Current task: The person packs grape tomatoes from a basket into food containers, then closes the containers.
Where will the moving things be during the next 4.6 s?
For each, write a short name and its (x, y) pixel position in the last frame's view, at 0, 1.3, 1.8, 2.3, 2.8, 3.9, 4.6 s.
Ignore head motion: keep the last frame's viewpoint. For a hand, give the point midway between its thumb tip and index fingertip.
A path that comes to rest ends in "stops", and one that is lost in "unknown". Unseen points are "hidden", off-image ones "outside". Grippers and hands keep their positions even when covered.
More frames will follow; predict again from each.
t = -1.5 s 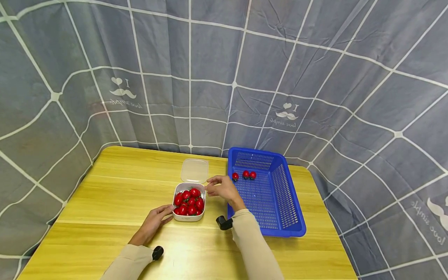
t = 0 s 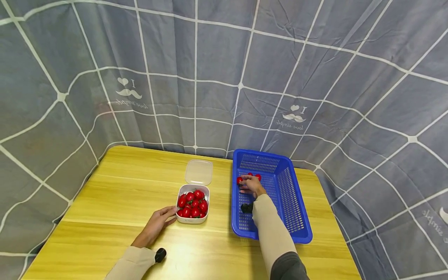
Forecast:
red grape tomato: (239, 180) (241, 175) (233, 172) (208, 180) (193, 185) (185, 190) (185, 190)
right hand: (237, 181) (236, 174) (228, 172) (203, 180) (187, 186) (200, 178) (238, 166)

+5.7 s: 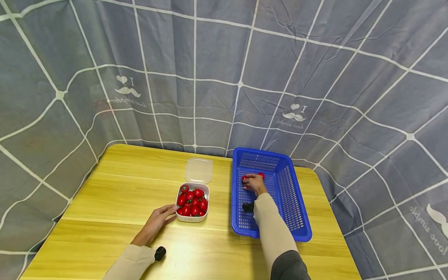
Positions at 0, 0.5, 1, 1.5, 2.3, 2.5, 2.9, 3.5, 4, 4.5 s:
red grape tomato: (244, 179) (239, 182) (239, 181) (242, 177) (227, 174) (216, 178) (203, 187) (199, 193) stops
right hand: (240, 179) (235, 184) (236, 183) (238, 177) (223, 172) (212, 177) (198, 188) (201, 189) (228, 172) (256, 169)

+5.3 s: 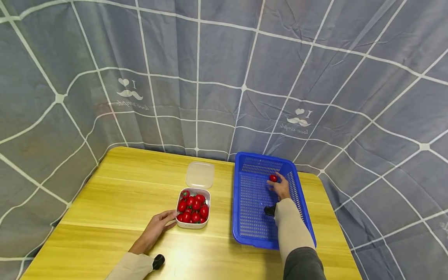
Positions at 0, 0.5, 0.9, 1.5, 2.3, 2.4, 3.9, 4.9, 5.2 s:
red grape tomato: (273, 178) (268, 182) (265, 182) (258, 172) (237, 174) (233, 175) (205, 202) stops
left hand: (174, 212) (174, 213) (174, 212) (174, 212) (174, 212) (174, 212) (174, 212) (169, 195) (178, 174)
right hand: (270, 178) (262, 183) (261, 184) (255, 174) (233, 176) (230, 177) (202, 200) (208, 179) (210, 174)

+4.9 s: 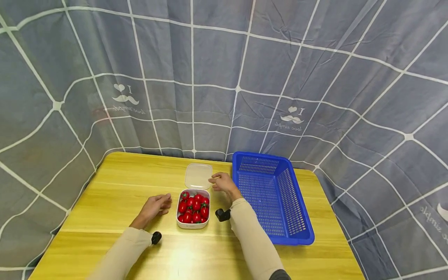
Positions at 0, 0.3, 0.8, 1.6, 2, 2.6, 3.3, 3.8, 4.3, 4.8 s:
translucent plastic container lid: (199, 176) (199, 176) (199, 176) (199, 178) (198, 176) (198, 170) (199, 168) (196, 171) (192, 179) (189, 191)
left hand: (168, 197) (176, 176) (180, 171) (184, 175) (183, 170) (182, 163) (178, 162) (178, 168) (174, 178) (172, 188)
right hand: (207, 179) (208, 175) (209, 173) (208, 178) (208, 175) (208, 166) (212, 163) (210, 168) (207, 178) (204, 191)

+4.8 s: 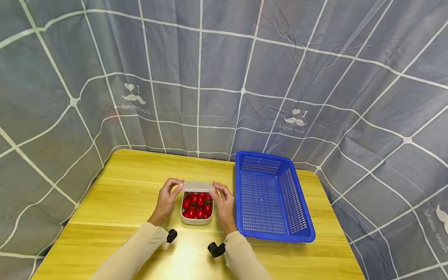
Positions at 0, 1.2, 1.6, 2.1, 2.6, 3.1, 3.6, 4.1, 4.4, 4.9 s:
translucent plastic container lid: (197, 187) (198, 197) (198, 199) (197, 202) stops
left hand: (179, 185) (183, 200) (184, 201) (189, 203) (189, 203) (187, 202) (186, 203) (188, 202) (190, 201) (192, 202)
right hand: (210, 188) (206, 203) (202, 207) (200, 210) (201, 208) (203, 202) (204, 203) (203, 203) (198, 199) (197, 197)

